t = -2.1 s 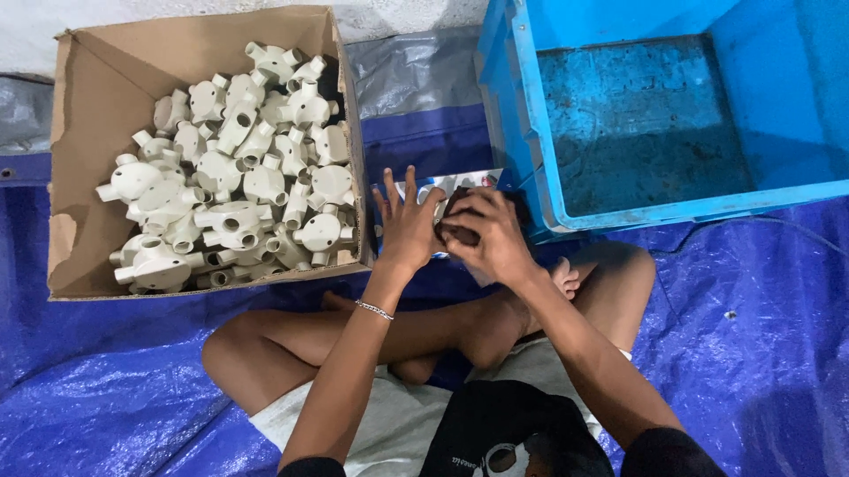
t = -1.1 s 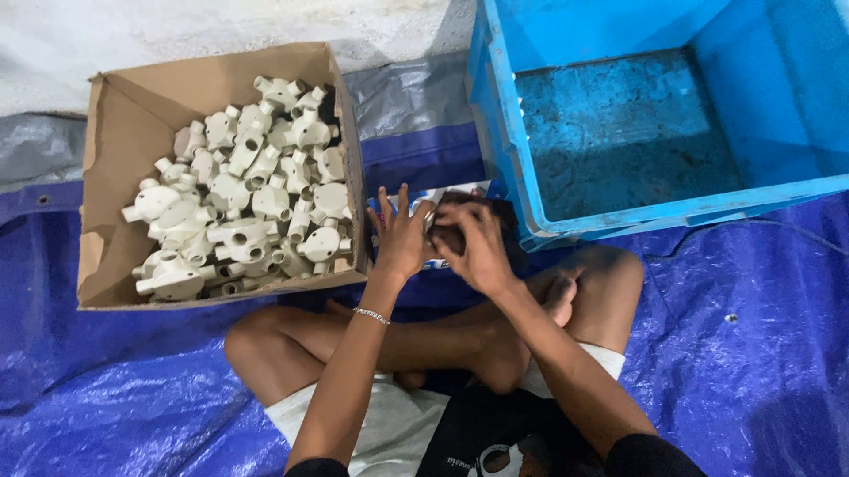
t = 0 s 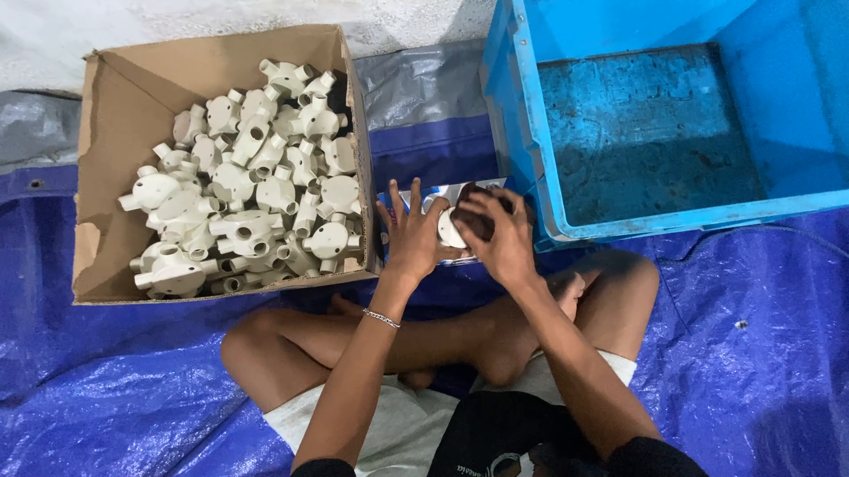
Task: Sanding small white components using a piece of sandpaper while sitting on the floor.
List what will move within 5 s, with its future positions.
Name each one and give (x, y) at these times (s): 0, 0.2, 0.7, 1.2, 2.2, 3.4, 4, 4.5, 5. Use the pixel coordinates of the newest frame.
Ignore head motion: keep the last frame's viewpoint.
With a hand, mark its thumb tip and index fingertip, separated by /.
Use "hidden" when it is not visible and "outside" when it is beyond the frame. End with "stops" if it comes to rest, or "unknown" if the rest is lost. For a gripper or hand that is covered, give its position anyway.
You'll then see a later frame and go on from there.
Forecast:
left hand: (460, 254)/(445, 206) (449, 247)/(445, 204) (470, 251)/(445, 203) (455, 244)/(444, 203) (469, 251)/(433, 202) (437, 227)/(429, 195) (463, 251)/(442, 201) (451, 245)/(443, 203) (468, 251)/(446, 204)
right hand: (458, 225)/(466, 196) (446, 245)/(453, 219) (461, 213)/(469, 187) (452, 238)/(447, 227) (452, 208)/(458, 196) (456, 202)/(461, 190) (455, 212)/(456, 196) (448, 241)/(444, 226) (468, 230)/(471, 213)

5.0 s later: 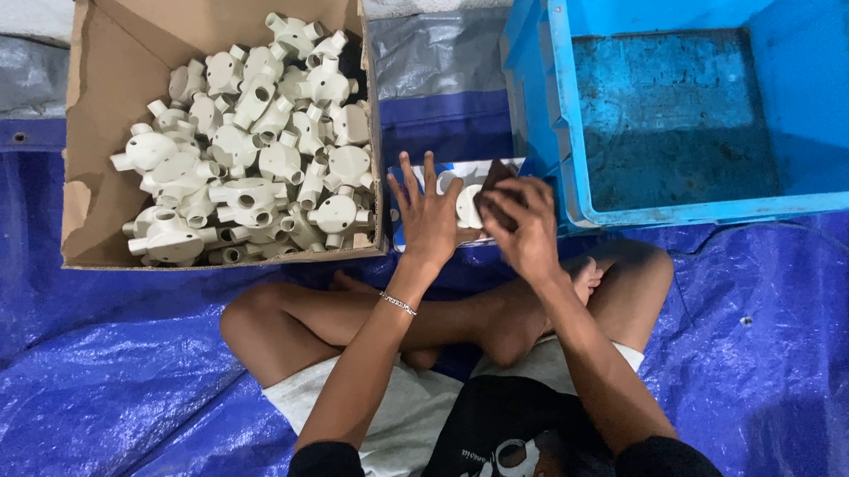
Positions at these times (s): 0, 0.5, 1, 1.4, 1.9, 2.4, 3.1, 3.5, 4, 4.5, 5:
right hand: (483, 212)/(487, 195) (470, 212)/(472, 197) (480, 225)/(481, 207) (485, 216)/(487, 200) (475, 206)/(476, 186) (472, 214)/(472, 198) (464, 214)/(466, 193) (476, 192)/(484, 175) (462, 214)/(462, 198) (481, 188)/(484, 173) (458, 219)/(458, 203)

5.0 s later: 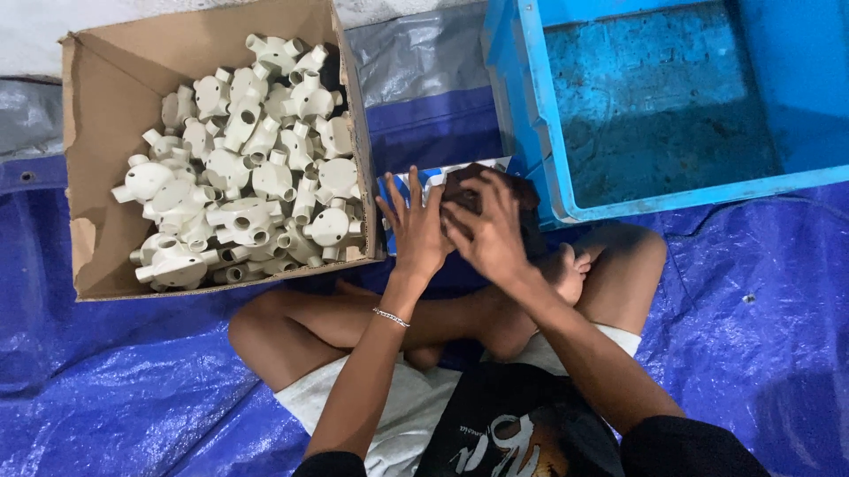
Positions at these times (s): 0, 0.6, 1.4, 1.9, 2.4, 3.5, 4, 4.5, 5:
white plastic conduit junction box: (453, 209) (445, 209) (458, 211) (447, 213) (461, 211) (457, 208) (463, 210) (470, 216) (462, 210)
left hand: (468, 233)/(438, 188) (468, 235)/(440, 192) (477, 237)/(444, 189) (459, 231)/(444, 190) (483, 237)/(444, 186) (468, 223)/(454, 200) (480, 218)/(456, 206) (484, 222)/(468, 202) (479, 219)/(455, 203)
right hand: (448, 224)/(446, 208) (449, 224)/(447, 206) (469, 196)/(469, 181) (452, 229)/(447, 213) (471, 204)/(471, 183) (490, 210)/(483, 189) (475, 184)/(471, 172) (490, 190)/(482, 175) (493, 210)/(487, 189)

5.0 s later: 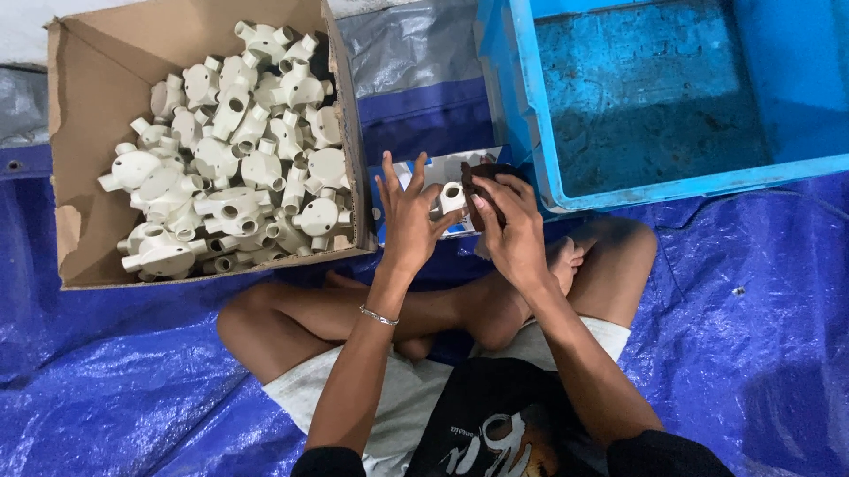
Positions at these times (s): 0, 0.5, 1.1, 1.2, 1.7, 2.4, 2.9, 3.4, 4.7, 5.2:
white plastic conduit junction box: (451, 199) (456, 195) (457, 197) (459, 194) (443, 195) (429, 202) (438, 209) (437, 188) (450, 196) (440, 199)
dark brown sandpaper: (482, 192) (487, 191) (488, 195) (493, 195) (484, 207) (456, 186) (448, 179) (462, 197) (488, 179) (449, 178)
left hand: (468, 208)/(445, 192) (470, 201)/(450, 186) (475, 210)/(451, 189) (475, 209)/(448, 189) (449, 209)/(429, 189) (450, 197)/(430, 183) (457, 207)/(437, 193) (448, 203)/(429, 186) (454, 210)/(437, 190) (456, 199)/(442, 184)
right hand: (481, 198)/(475, 176) (482, 194)/(480, 173) (486, 202)/(487, 179) (492, 201)/(495, 177) (473, 206)/(480, 185) (430, 192)/(426, 174) (435, 178)/(434, 159) (449, 211)/(440, 193) (485, 177)/(495, 147) (442, 174)/(443, 143)

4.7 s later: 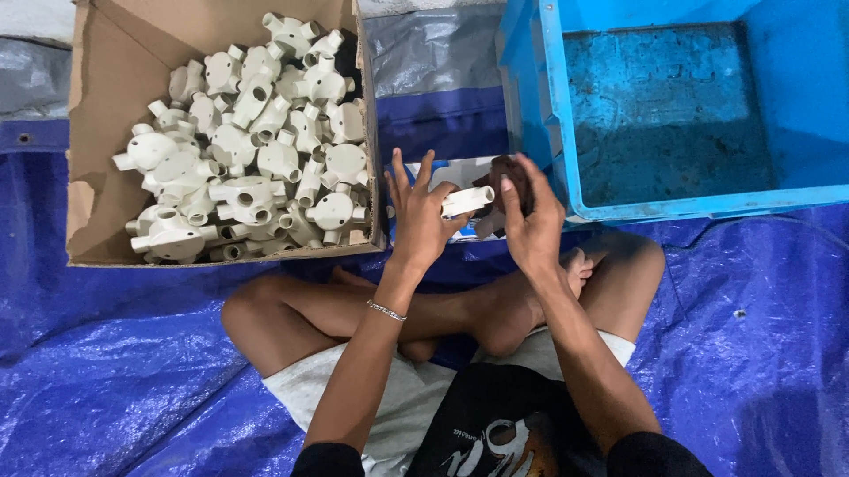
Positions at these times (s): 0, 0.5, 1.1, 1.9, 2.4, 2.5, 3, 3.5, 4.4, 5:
dark brown sandpaper: (509, 184) (470, 181) (483, 190) (473, 181) (486, 189) (479, 183) (486, 188) (486, 197) (492, 194) (482, 174)
right hand: (507, 183)/(519, 154) (464, 177)/(468, 146) (468, 199)/(465, 177) (465, 181)/(460, 159) (474, 198)/(471, 175) (467, 189)/(465, 167) (471, 196)/(467, 175) (476, 207)/(472, 185) (487, 190)/(494, 167) (470, 177)/(468, 151)

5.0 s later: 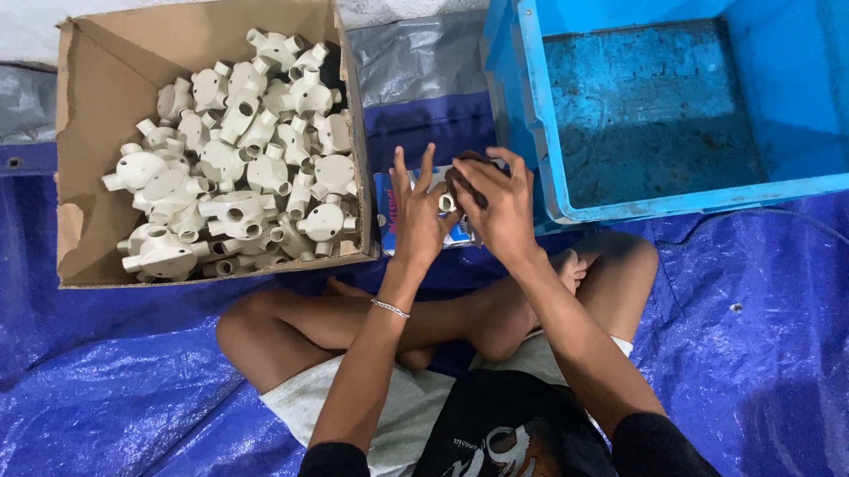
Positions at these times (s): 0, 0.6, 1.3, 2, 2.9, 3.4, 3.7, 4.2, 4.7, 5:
dark brown sandpaper: (468, 180) (483, 189) (479, 184) (472, 177) (483, 187) (477, 188) (493, 195) (479, 203) (463, 186) (458, 178)
left hand: (462, 211)/(450, 190) (456, 195)/(445, 177) (460, 208)/(446, 189) (463, 214)/(450, 192) (457, 197)/(437, 180) (462, 197)/(443, 179) (461, 197)/(439, 182) (456, 197)/(443, 175) (457, 196)/(439, 179) (461, 199)/(446, 182)
right hand: (457, 184)/(452, 158) (467, 207)/(459, 186) (464, 197)/(459, 174) (464, 180)/(457, 155) (464, 211)/(453, 187) (475, 183)/(473, 158) (495, 191)/(492, 165) (467, 206)/(468, 184) (456, 196)/(446, 174) (454, 175)/(447, 152)

